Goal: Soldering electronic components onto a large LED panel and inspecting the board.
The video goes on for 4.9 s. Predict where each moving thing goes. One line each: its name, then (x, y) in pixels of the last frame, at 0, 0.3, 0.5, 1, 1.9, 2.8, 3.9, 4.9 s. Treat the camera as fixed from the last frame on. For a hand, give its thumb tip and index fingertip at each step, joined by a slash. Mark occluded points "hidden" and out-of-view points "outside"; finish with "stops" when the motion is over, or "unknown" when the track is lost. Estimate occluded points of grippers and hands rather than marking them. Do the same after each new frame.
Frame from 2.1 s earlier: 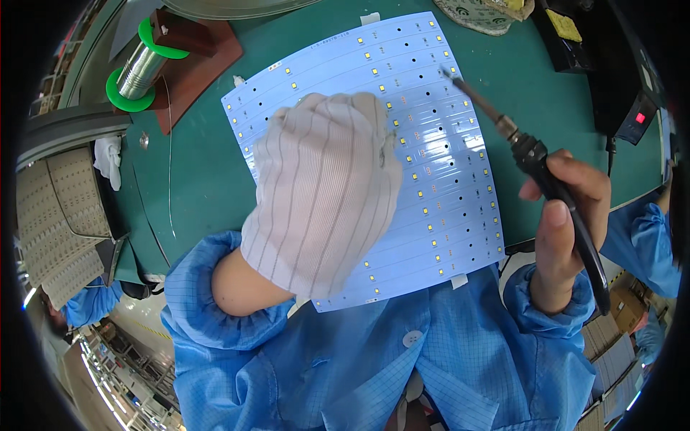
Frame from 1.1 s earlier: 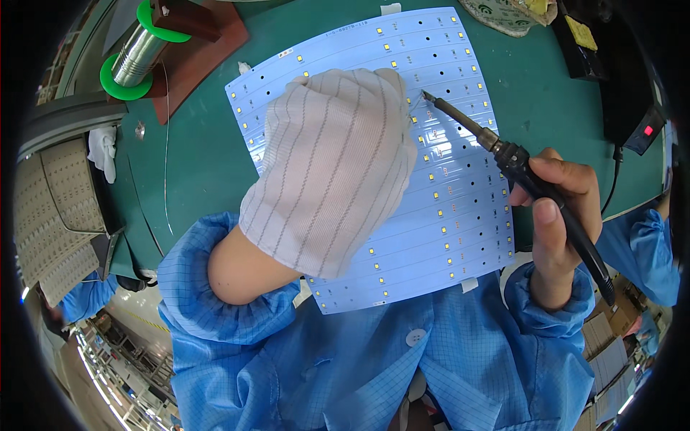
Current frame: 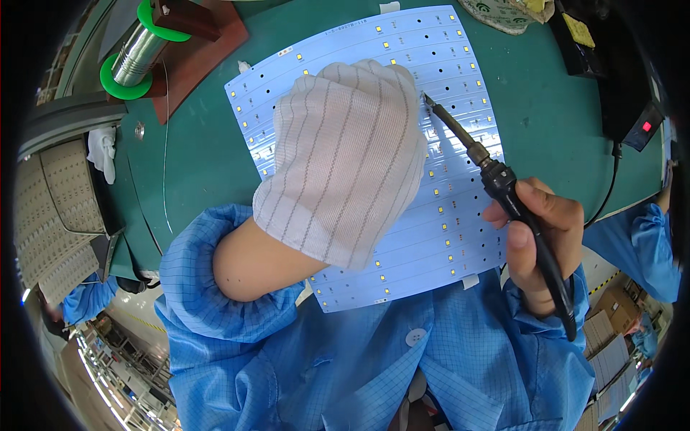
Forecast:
black soldering iron: (498, 181) (482, 191) (517, 180) (570, 91) (515, 185) (511, 178) (513, 197) (580, 111)
left hand: (389, 120)/(384, 119) (390, 114)/(387, 107) (384, 121)/(378, 113) (380, 134)/(372, 117) (392, 143)/(378, 127) (395, 128)/(380, 121) (380, 156)/(377, 135) (394, 151)/(391, 129)
right hand: (496, 232)/(525, 184) (462, 244)/(497, 198) (486, 244)/(524, 198) (547, 133)/(554, 106) (527, 229)/(539, 189) (527, 218)/(535, 179) (505, 246)/(534, 208) (581, 162)/(592, 129)

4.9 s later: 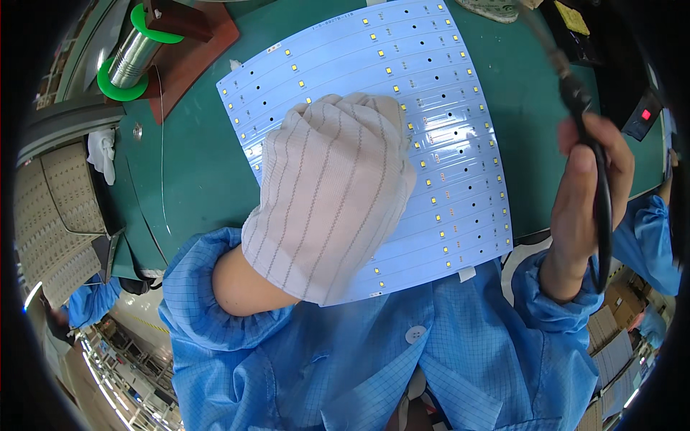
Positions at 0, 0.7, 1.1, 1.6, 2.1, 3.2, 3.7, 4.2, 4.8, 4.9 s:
black soldering iron: (576, 97) (556, 163) (516, 200) (508, 195) (512, 189) (479, 227) (514, 209) (512, 179) (534, 51) (549, 66)
pale blue LED panel: (376, 147) (376, 147) (376, 147) (376, 147) (376, 147) (376, 147) (373, 144) (367, 140) (361, 129) (361, 129)
thin silver solder wire: (163, 203) (166, 232) (171, 221) (173, 217) (172, 214) (170, 218) (168, 218) (164, 227) (155, 233) (160, 230)
left hand: (383, 146)/(378, 124) (365, 165)/(364, 148) (387, 156)/(372, 156) (388, 155)/(372, 150) (392, 143)/(373, 139) (390, 156)/(373, 148) (367, 164)/(366, 155) (347, 153)/(354, 126) (340, 160)/(335, 146) (338, 159)/(332, 145)
right hand: (579, 150)/(589, 116) (562, 221)/(583, 167) (524, 242)/(543, 204) (518, 238)/(534, 202) (528, 235)/(538, 194) (463, 272)/(499, 235) (478, 275)/(497, 248) (474, 259)/(493, 217) (516, 103)/(524, 71) (530, 111)/(536, 80)

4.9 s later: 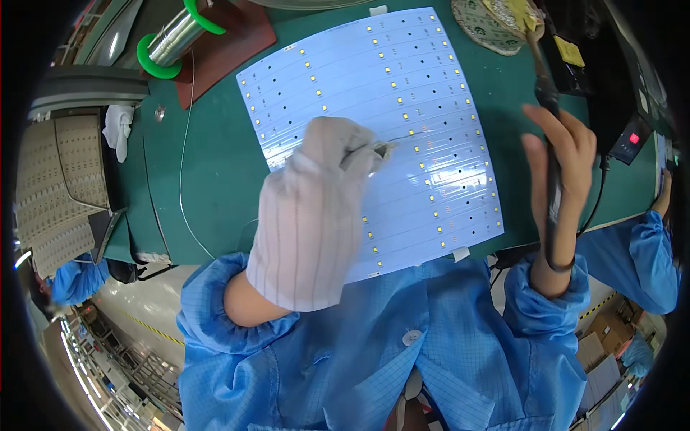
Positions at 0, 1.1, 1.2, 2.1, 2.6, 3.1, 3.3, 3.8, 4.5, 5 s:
black soldering iron: (548, 97) (505, 194) (505, 193) (503, 194) (488, 217) (516, 205) (527, 200) (531, 204) (505, 211) (509, 204)
thin silver solder wire: (181, 200) (190, 189) (190, 189) (194, 188) (192, 188) (189, 192) (194, 191) (200, 200) stops
left hand: (361, 161)/(357, 148) (381, 170)/(382, 147) (377, 171)/(378, 149) (394, 155)/(387, 145) (396, 159)/(386, 148) (384, 167)/(379, 157) (376, 179)/(377, 170) (390, 188)/(392, 167) (389, 187)/(385, 163) (390, 178)/(389, 169)
right hand: (528, 136)/(535, 109) (520, 228)/(528, 202) (522, 228)/(530, 202) (517, 233)/(526, 206) (486, 257)/(510, 230) (518, 254)/(539, 217) (537, 244)/(551, 206) (548, 247)/(553, 212) (519, 246)/(531, 215) (528, 238)/(532, 209)

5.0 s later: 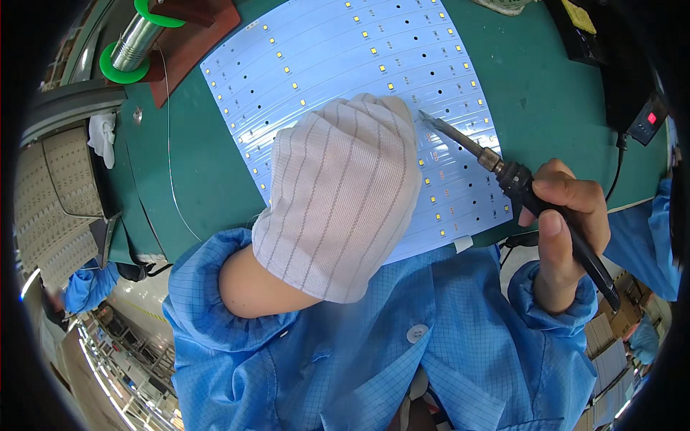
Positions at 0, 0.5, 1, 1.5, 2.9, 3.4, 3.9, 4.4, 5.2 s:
black soldering iron: (515, 181) (510, 202) (481, 223) (570, 59) (560, 147) (548, 179) (521, 210) (515, 205) (503, 224)
thin silver solder wire: (174, 196) (175, 195) (173, 193) (176, 187) (173, 191) (182, 208) stops
left hand: (376, 153)/(373, 143) (374, 149)/(376, 135) (376, 159)/(376, 144) (369, 159)/(375, 150) (366, 154)/(360, 141) (380, 186)/(376, 164) (380, 185)/(376, 161) (383, 177)/(376, 157) (381, 174)/(374, 162)
right hand: (537, 221)/(542, 187) (523, 240)/(536, 208) (480, 272)/(510, 236) (551, 57)/(549, 27) (604, 174)/(585, 145) (564, 231)/(571, 187) (543, 252)/(550, 215) (535, 249)/(542, 211) (509, 267)/(533, 232)

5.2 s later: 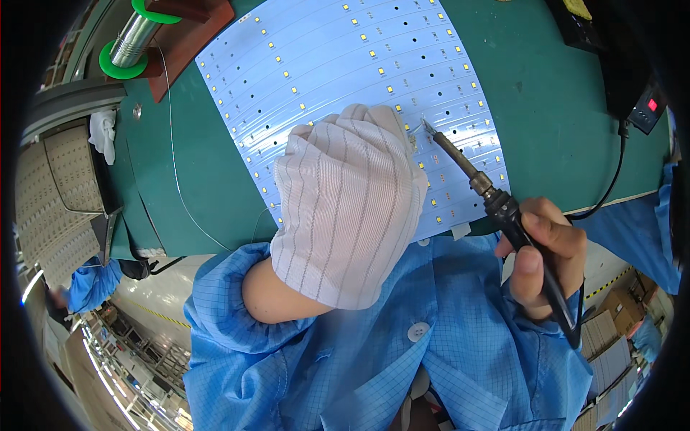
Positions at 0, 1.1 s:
black soldering iron: (502, 209) (518, 153)
right hand: (511, 254)/(534, 216) (487, 201)/(492, 198)

